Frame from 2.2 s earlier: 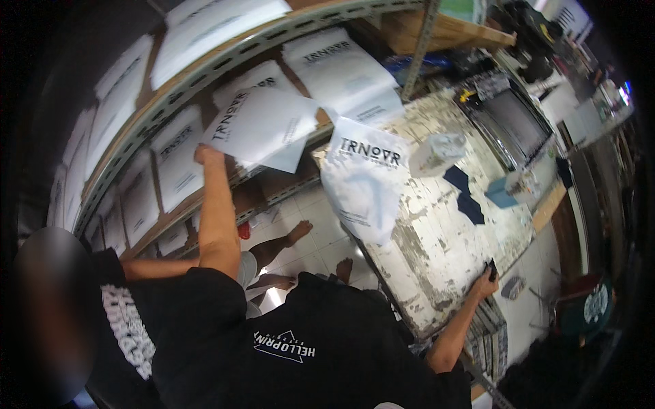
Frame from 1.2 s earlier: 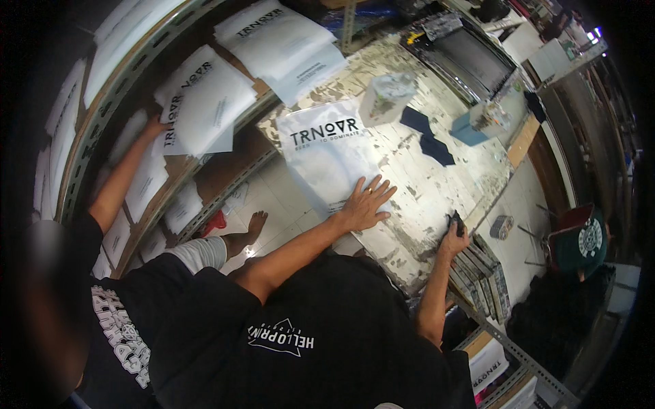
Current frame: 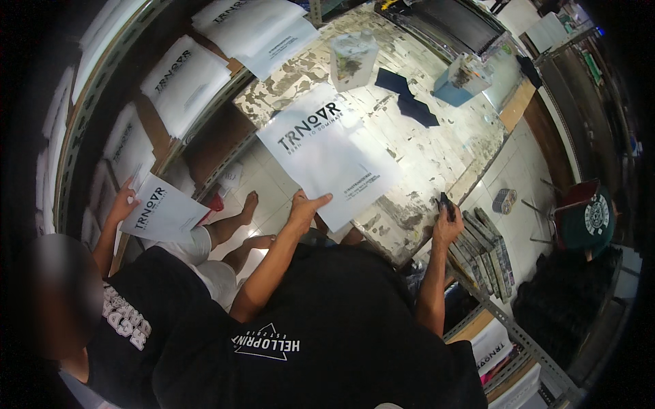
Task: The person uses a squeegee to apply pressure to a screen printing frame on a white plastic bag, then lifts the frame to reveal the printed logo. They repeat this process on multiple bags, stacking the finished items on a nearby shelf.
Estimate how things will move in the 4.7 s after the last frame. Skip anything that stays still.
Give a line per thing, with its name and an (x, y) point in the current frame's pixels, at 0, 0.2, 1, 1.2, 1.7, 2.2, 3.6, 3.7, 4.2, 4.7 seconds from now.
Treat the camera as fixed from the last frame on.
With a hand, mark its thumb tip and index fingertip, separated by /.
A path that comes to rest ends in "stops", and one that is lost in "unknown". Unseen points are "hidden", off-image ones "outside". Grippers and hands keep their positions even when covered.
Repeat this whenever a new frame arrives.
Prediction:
white TRNOVR printed plastic bag: (327, 155) (341, 160) (347, 163) (365, 186) (365, 179) (365, 170) stops
small crumpled black rag: (446, 207) (450, 208) (460, 231) (462, 235) (462, 247) (440, 222) (402, 196) (410, 186) (418, 193) (411, 191)
left hand: (329, 193)/(325, 188) (344, 225)/(334, 225) (291, 163)/(302, 158) (340, 132)/(345, 126) (345, 112)/(343, 109) (388, 190)/(385, 160) (395, 215)/(397, 177) stops
right hand: (444, 205)/(447, 201) (447, 208)/(450, 205) (457, 230)/(460, 228) (461, 231)/(464, 230) (462, 245)/(463, 244) (438, 223)/(444, 217) (402, 198)/(402, 193) (407, 193)/(407, 187) (416, 200)/(416, 194) (414, 197)/(414, 190)

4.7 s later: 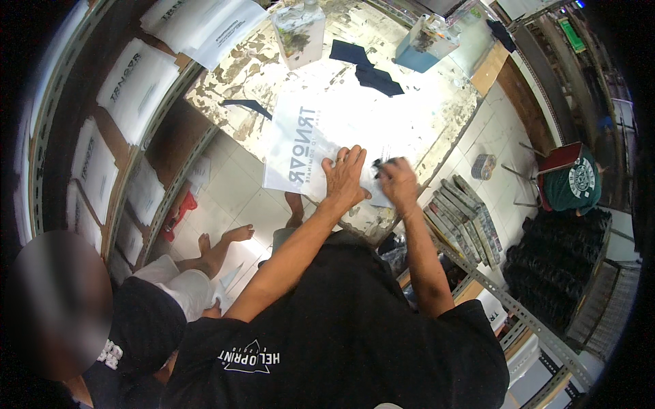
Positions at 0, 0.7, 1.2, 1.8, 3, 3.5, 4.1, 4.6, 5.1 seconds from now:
white TRNOVR printed plastic bag: (329, 148) (332, 146) (331, 144) (333, 144) (311, 155) (313, 159) (317, 170) stops
small crumpled black rag: (381, 166) (401, 156) (373, 173) (410, 153) (424, 143) (336, 176) (355, 191) (366, 191) (385, 194)
left hand: (367, 195)/(364, 152) (368, 197)/(364, 152) (366, 197)/(362, 152) (368, 197)/(361, 151) (241, 173)/(248, 169) (256, 193)/(260, 189) (254, 197)/(258, 194) stops
right hand: (385, 171)/(384, 164) (398, 163)/(397, 156) (374, 179)/(373, 170) (410, 156)/(412, 151) (425, 144)/(428, 141) (340, 183)/(341, 176) (356, 197)/(359, 189) (363, 197)/(367, 191) (381, 198)/(385, 192)

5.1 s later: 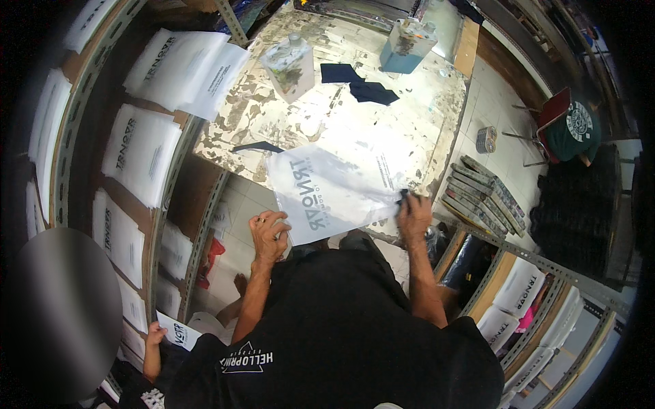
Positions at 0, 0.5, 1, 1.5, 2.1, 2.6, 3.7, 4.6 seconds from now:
white TRNOVR printed plastic bag: (334, 190) (334, 192) (300, 194) (177, 140) (143, 160) stops
white TRNOVR printed plastic bag: (181, 331) (181, 331) (181, 331) hidden hidden hidden (386, 183) (356, 175)
small crumpled black rag: (405, 197) (370, 179) (431, 158) (432, 157) (435, 155) (430, 155) (447, 159) (442, 169)
left hand: (283, 231)/(287, 229) (284, 232)/(288, 230) (240, 202)/(238, 198) (120, 157)/(118, 158) (111, 179)/(99, 192) (223, 168)/(184, 163) (363, 230)/(380, 222) (315, 191)/(306, 170)
right hand: (403, 202)/(405, 195) (373, 186)/(373, 179) (429, 153)/(433, 151) (431, 153)/(436, 153) (433, 152)/(439, 152) (429, 152)/(433, 152) (447, 157)/(445, 156) (441, 167)/(442, 167)

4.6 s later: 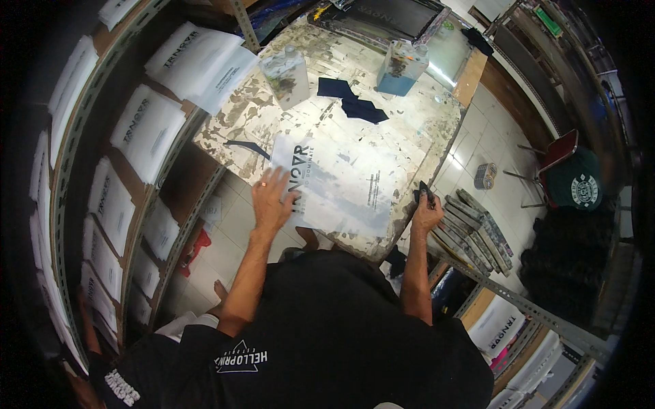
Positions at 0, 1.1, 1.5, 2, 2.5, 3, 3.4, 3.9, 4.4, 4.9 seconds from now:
white TRNOVR printed plastic bag: (334, 186) (350, 184) (343, 202) (339, 198) (327, 176) (333, 174) (324, 173) stops
small crumpled black rag: (425, 194) (427, 202) (436, 210) (434, 214) (440, 208) (436, 184) (435, 85) (349, 54) (338, 62) (341, 87)
translucent white solvent bottle: (286, 78) (286, 78) (286, 78) (286, 78) (286, 78) (286, 78) (286, 78) (289, 83) (305, 78) (274, 75)
left hand: (293, 195)/(288, 174) (298, 174)/(300, 169) (288, 223)/(298, 230) (278, 213)/(291, 215) (282, 126)/(279, 124) (284, 123)/(277, 117) (306, 94)/(277, 85) (297, 93)/(279, 75) (306, 90)/(291, 65) (295, 80)/(304, 61)
right hand: (424, 192)/(425, 192) (427, 201)/(429, 200) (436, 207)/(437, 207) (434, 213)/(434, 213) (441, 207)/(441, 208) (436, 180)/(437, 180) (434, 86)/(438, 80) (350, 60)/(352, 50) (339, 69)/(337, 57) (336, 84)/(332, 84)

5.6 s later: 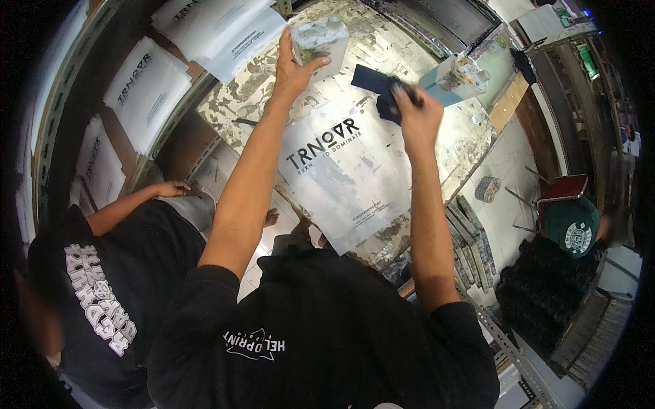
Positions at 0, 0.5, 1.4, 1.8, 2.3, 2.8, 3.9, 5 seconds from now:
small crumpled black rag: (402, 92) (378, 210) (361, 210) (389, 203) (381, 208) (384, 212) (359, 211) (397, 190)
left hand: (326, 59)/(301, 36) (347, 239)/(334, 203) stops
right hand: (394, 89)/(393, 88) (381, 215)/(380, 204) (369, 213)/(366, 207) (384, 212)/(382, 206) (384, 211)/(384, 204) (380, 216)/(381, 207) (360, 219)/(355, 213) (396, 194)/(395, 188)

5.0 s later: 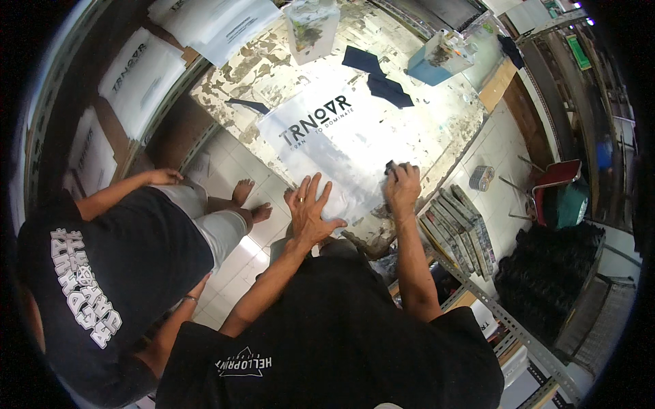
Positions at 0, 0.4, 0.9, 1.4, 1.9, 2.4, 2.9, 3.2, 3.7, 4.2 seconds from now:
small crumpled black rag: (393, 169) (402, 171) (387, 183) (382, 175) (397, 165) (417, 170) (475, 212) (448, 200) hidden hidden
left hand: (344, 225)/(330, 185) (343, 224)/(329, 185) (342, 225)/(329, 185) (341, 226)/(329, 184) (341, 228)/(328, 184) (341, 228)/(325, 181) (324, 223)/(314, 176) (321, 222)/(312, 174) (333, 226)/(316, 180) (340, 229)/(324, 183)
right hand: (393, 172)/(391, 166) (397, 180)/(395, 174) (389, 189)/(386, 180) (380, 184)/(377, 175) (393, 172)/(390, 165) (418, 173)/(422, 166) (474, 213)/(481, 211) (444, 198)/(449, 192) (389, 91)/(395, 81) (373, 61)/(373, 57)

